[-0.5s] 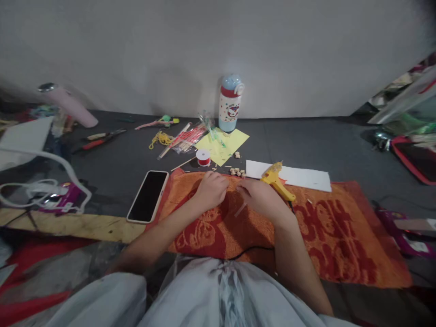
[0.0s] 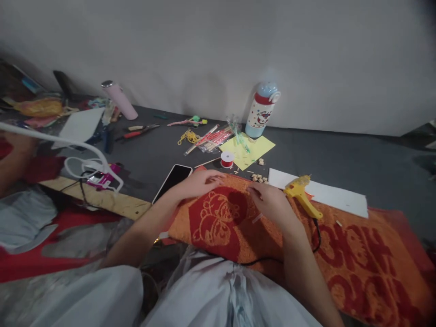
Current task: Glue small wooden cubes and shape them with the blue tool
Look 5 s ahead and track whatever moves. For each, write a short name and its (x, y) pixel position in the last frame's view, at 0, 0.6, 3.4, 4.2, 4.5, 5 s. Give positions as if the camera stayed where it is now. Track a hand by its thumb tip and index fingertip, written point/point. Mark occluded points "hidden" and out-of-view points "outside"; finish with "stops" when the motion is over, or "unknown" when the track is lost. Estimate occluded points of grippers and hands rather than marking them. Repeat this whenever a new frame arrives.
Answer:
blue pipe cutter: (107, 139) (107, 139) (113, 118) (238, 116) (291, 141) (296, 155)
left hand: (219, 183)/(227, 179) (146, 144)/(133, 141) (107, 123)/(114, 119) (203, 139)/(198, 144) (243, 171)/(239, 168) (248, 174)/(248, 171)
right hand: (251, 190)/(249, 195) (239, 194)/(237, 198) (236, 196)/(233, 200) (240, 171)/(232, 167) (260, 154)/(253, 164) (281, 170)/(279, 178)

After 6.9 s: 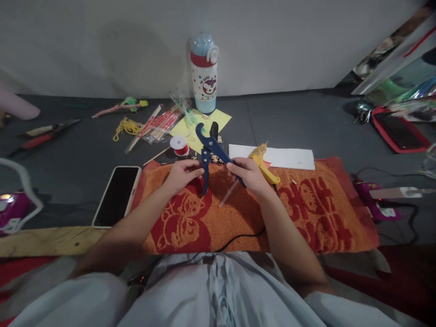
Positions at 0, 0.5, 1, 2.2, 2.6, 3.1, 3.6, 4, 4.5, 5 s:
blue pipe cutter: (213, 151) (214, 153) (216, 156) (213, 159) (214, 158) (218, 160) (242, 148) (258, 144) (273, 144) (274, 143)
thin wooden stick: (157, 156) (157, 156) (157, 156) (157, 156) (157, 156) (157, 156) (165, 150) hidden hidden hidden
left hand: (208, 172)/(205, 169) (212, 174)/(207, 170) (209, 174)/(205, 169) (210, 175)/(209, 172) (210, 172)/(206, 174) (208, 170)/(207, 174) (168, 149)/(172, 146) stops
right hand: (226, 164)/(227, 172) (230, 163)/(232, 174) (233, 175)/(231, 181) (223, 177)/(205, 179) (227, 172)/(204, 172) (231, 165)/(208, 180) (251, 150)/(227, 157) (278, 138)/(241, 151) (303, 132)/(263, 147) (303, 132)/(268, 146)

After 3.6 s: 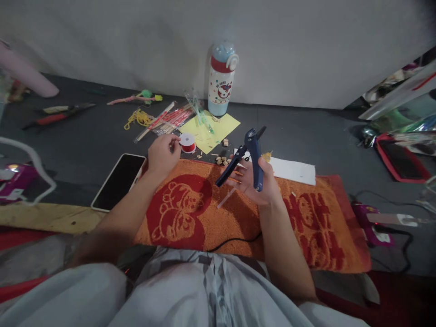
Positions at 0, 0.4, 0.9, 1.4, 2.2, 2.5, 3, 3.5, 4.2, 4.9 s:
blue pipe cutter: (249, 153) (265, 151) (280, 152) (281, 152) (221, 168) (218, 171) (214, 166) (213, 165) (212, 164) (218, 157)
thin wooden stick: (172, 144) hidden hidden hidden (183, 140) (182, 149) (179, 149) (173, 151) (174, 153) (179, 137)
right hand: (258, 155)/(233, 159) (286, 147)/(248, 155) (310, 145)/(270, 154) (310, 145)/(274, 154) (218, 185)/(210, 177) (212, 193)/(207, 171) (211, 194)/(207, 170) (212, 194)/(209, 166) (213, 191)/(209, 169) (212, 180)/(210, 163)

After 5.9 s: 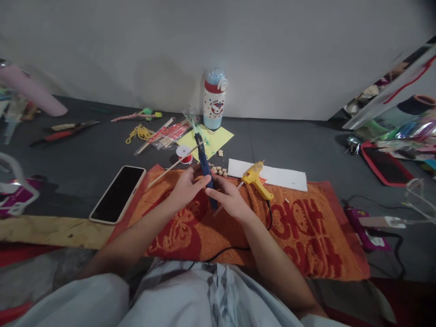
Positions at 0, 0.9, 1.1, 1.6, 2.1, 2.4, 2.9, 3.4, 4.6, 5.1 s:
blue pipe cutter: (204, 163) (201, 171) (201, 172) (202, 173) (201, 171) (207, 164) (204, 162) (203, 159) (200, 166) (201, 167)
thin wooden stick: (174, 165) (168, 169) (168, 169) (167, 169) (166, 169) (172, 154) (168, 152) (170, 151) (165, 169) (165, 168)
left hand: (211, 175)/(209, 167) (180, 162)/(188, 156) (179, 163)/(187, 158) (178, 165)/(187, 161) (180, 163)/(186, 160) (198, 171)/(197, 168) (212, 178)/(212, 171) (198, 173)/(197, 168) (175, 162)/(185, 159) (178, 161)/(185, 160)
right hand: (205, 189)/(203, 181) (205, 193)/(205, 187) (205, 194)/(205, 188) (207, 193)/(206, 190) (206, 192)/(206, 190) (207, 185)/(205, 181) (204, 188)/(202, 178) (207, 186)/(208, 175) stops

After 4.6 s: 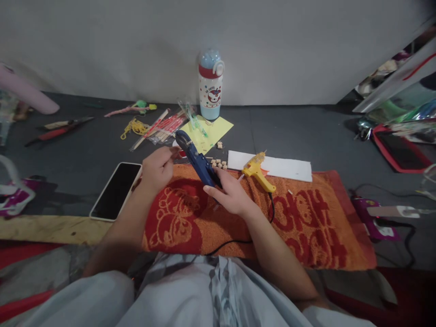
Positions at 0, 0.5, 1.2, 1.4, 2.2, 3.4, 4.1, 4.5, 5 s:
blue pipe cutter: (197, 160) (197, 161) (201, 157) (201, 155) (204, 155) (198, 164) (201, 164) (200, 165) (196, 167)
thin wooden stick: (160, 164) (161, 164) (160, 149) (159, 150) (164, 145) (166, 164) (169, 164) (167, 161) (164, 161)
left hand: (170, 157)/(181, 153) (173, 156)/(181, 155) (210, 176)/(214, 163) (208, 174)/(211, 161) (197, 165)/(199, 164) (175, 158)/(180, 161) (184, 154)/(186, 157) (185, 155)/(186, 156) (179, 160)/(182, 156)
right hand: (203, 187)/(205, 170) (205, 185)/(206, 172) (203, 181)/(201, 173) (202, 181)/(200, 174) (204, 178)/(202, 172) (202, 186)/(204, 173) (207, 187)/(208, 171) (205, 190)/(207, 171) (204, 196)/(203, 169)

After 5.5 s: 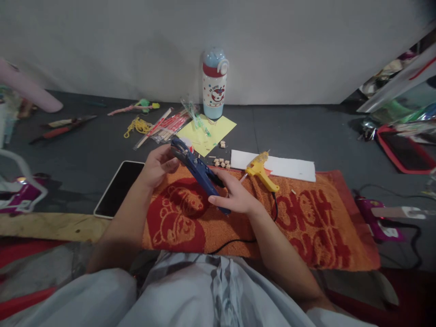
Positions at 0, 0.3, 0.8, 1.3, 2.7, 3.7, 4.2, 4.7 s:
blue pipe cutter: (196, 167) (202, 163) (201, 165) (201, 162) (201, 161) (201, 161) (207, 153) (203, 153)
thin wooden stick: (164, 158) (167, 158) (163, 162) (163, 164) (164, 163) (164, 163) (166, 143) (161, 144)
left hand: (180, 159)/(182, 154) (188, 153)/(185, 155) (179, 155)/(184, 162) (174, 155)/(183, 152) (175, 157)/(185, 156) (176, 157)/(184, 161) (204, 167)/(202, 168) (211, 172)/(214, 162)
right hand: (206, 198)/(204, 172) (206, 189)/(211, 166) (207, 192)/(210, 168) (211, 185)/(209, 168) (211, 183)/(209, 168) (212, 182)/(209, 168) (211, 176)/(207, 166) (208, 179)/(202, 168)

